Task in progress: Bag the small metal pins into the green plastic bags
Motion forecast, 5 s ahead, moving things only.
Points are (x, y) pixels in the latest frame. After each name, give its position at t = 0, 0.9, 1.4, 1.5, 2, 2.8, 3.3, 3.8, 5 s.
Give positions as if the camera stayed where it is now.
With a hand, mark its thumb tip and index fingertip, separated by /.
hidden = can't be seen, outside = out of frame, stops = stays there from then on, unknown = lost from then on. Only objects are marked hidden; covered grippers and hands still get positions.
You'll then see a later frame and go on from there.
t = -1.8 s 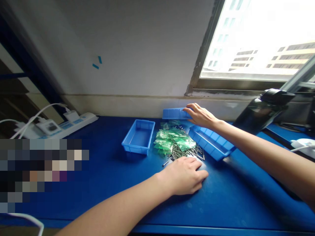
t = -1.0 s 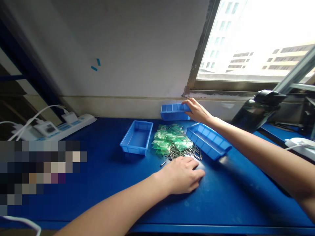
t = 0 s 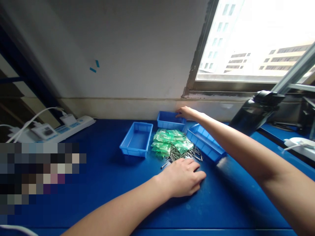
left hand: (201, 183)/(202, 177) (201, 184)/(201, 177) (202, 185)/(201, 181) (204, 183)/(201, 180) (155, 150)/(153, 141) (165, 152)/(165, 146) (173, 164)/(171, 160) (173, 175)/(168, 172) (185, 179)/(172, 179)
right hand: (176, 117)/(177, 116) (178, 115)/(176, 115) (176, 115)/(177, 113) (177, 114)/(178, 112) (213, 149)/(205, 136) (198, 143)/(200, 142) (188, 163)/(184, 160) (184, 172)/(185, 169) (199, 162)/(193, 157)

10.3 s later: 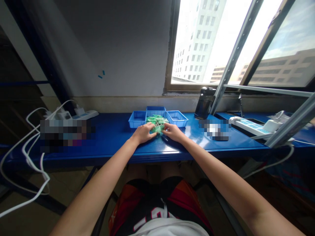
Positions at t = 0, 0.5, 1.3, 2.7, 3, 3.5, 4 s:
small green plastic bag: (158, 129) (159, 125) stops
left hand: (157, 133)/(155, 130) (156, 130)/(156, 126) (157, 128)/(158, 120) (159, 132)/(162, 126) (156, 128)/(158, 121) (153, 128)/(159, 122) (154, 126)/(157, 122)
right hand: (163, 131)/(164, 131) (162, 126)/(163, 127) (164, 124)/(165, 123) (163, 125)/(164, 127) (165, 122)/(165, 123) (164, 123)/(166, 122) (165, 124)/(163, 121)

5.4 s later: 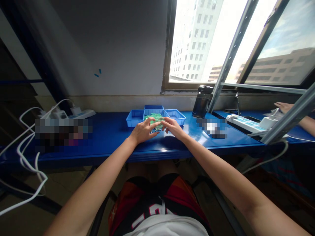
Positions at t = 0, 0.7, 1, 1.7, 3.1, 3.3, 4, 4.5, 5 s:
small green plastic bag: (157, 123) (159, 124) (157, 124) (157, 121) (156, 121) (156, 121) (154, 101) (152, 115) (149, 106)
left hand: (157, 131)/(159, 123) (153, 127)/(155, 126) (154, 126)/(152, 126) (149, 126)/(155, 121) (152, 124)/(151, 124) (151, 123)/(149, 118) (148, 126)/(149, 122) stops
right hand: (161, 122)/(159, 122) (165, 124)/(161, 122) (164, 127)/(160, 125) (162, 121)/(162, 116) (161, 123)/(163, 125) (162, 123)/(163, 124) (158, 101)/(157, 100) (157, 112)/(155, 112) (155, 106)/(154, 107)

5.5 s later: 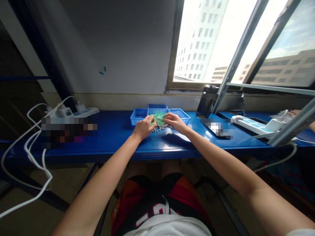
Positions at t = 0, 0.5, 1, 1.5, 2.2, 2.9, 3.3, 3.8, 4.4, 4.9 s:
left hand: (156, 123)/(155, 123) (157, 123)/(156, 120) (158, 126)/(156, 126) (158, 125)/(157, 125) (160, 128)/(157, 123) (159, 127)/(157, 117) (159, 126)/(159, 119) (159, 125)/(159, 118) (157, 126)/(158, 123) (155, 125)/(159, 119)
right hand: (163, 121)/(163, 120) (165, 121)/(165, 121) (164, 121)/(165, 120) (164, 121)/(165, 121) (162, 126)/(164, 127) (163, 125)/(163, 128) (163, 126)/(161, 120) (164, 122)/(164, 125) (165, 121)/(164, 123) (166, 120)/(165, 120)

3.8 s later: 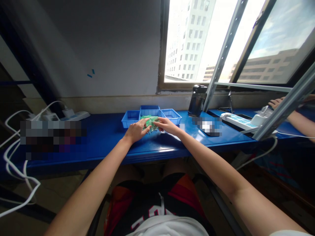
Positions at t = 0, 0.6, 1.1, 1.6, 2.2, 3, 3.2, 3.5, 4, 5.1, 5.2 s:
left hand: (150, 127)/(150, 119) (147, 127)/(148, 124) (146, 127)/(150, 120) (148, 125)/(148, 124) (147, 125)/(145, 126) (147, 126)/(146, 126) (148, 126)/(146, 126) (148, 126)/(146, 127) stops
right hand: (154, 123)/(154, 126) (155, 123)/(154, 125) (156, 121)/(155, 122) (158, 118)/(156, 120) (156, 124)/(159, 127) stops

